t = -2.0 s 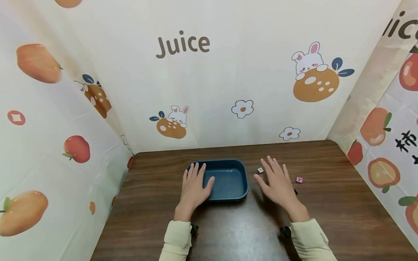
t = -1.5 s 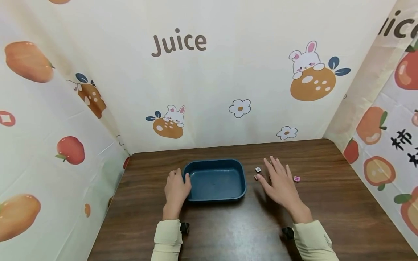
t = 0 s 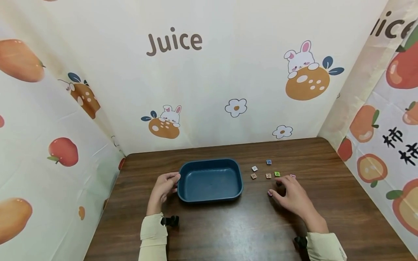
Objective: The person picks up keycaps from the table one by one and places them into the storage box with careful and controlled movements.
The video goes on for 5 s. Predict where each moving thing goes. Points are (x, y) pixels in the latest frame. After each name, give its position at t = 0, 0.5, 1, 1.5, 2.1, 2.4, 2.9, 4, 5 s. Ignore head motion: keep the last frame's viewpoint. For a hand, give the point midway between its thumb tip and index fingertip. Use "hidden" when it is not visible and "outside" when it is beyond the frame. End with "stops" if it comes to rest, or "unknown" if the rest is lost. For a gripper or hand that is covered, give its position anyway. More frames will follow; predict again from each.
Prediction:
pink keycap: (270, 193) (270, 193) (271, 193) (271, 193) (270, 193) (272, 192) (272, 191) (266, 182) (258, 178)
right hand: (274, 187) (274, 195) (272, 196) (272, 196) (273, 196) (274, 195) (275, 195) (269, 186) (260, 181)

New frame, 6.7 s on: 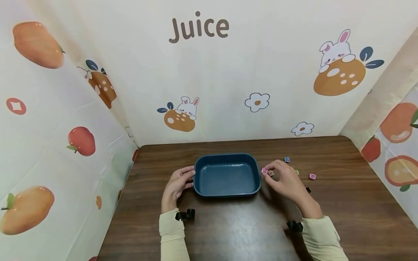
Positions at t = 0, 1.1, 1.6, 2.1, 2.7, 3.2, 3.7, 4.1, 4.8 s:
pink keycap: (265, 171) (251, 172) (248, 173) (245, 174) (242, 177) (240, 179) (239, 180) (238, 180) (237, 184)
right hand: (266, 175) (251, 175) (247, 177) (245, 178) (241, 181) (240, 183) stops

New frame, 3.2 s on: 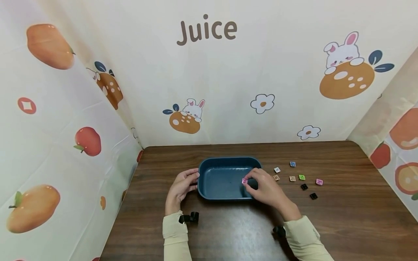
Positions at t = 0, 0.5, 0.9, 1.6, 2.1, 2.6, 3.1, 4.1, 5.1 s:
right hand: (245, 185) (244, 187) (244, 186) (243, 185) (247, 184) (253, 183) (265, 183) (306, 191) (317, 202)

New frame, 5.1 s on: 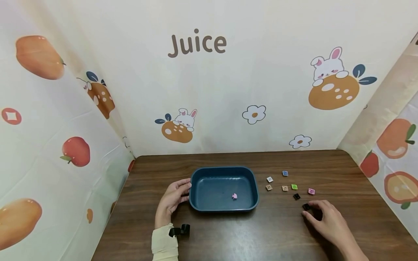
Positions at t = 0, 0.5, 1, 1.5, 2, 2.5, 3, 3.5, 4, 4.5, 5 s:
black keycap: (306, 207) (306, 208) (308, 207) (307, 208) (307, 207) (304, 205) (297, 201) (288, 199) (282, 197) (277, 197) (277, 195)
right hand: (309, 211) (307, 210) (307, 211) (309, 212) (309, 210) (304, 209) (297, 205) (288, 202) (282, 201) (277, 200) (277, 198)

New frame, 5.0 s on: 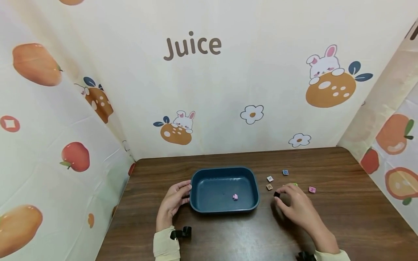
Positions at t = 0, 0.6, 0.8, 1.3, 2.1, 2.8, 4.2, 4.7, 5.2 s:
black keycap: (277, 194) (276, 192) (275, 191) (271, 190) (265, 189) (260, 189) (251, 190) (245, 189) (242, 190)
right hand: (277, 197) (276, 195) (275, 194) (271, 193) (265, 192) (259, 193) (250, 193) (244, 192) (241, 193)

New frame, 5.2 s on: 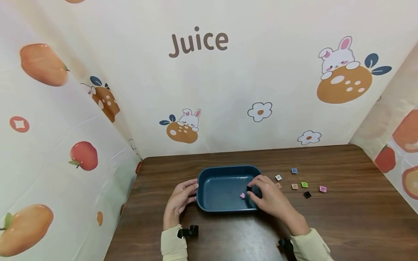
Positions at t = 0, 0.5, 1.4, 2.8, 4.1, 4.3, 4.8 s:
right hand: (248, 192) (246, 195) (243, 193) (309, 203) (309, 196) stops

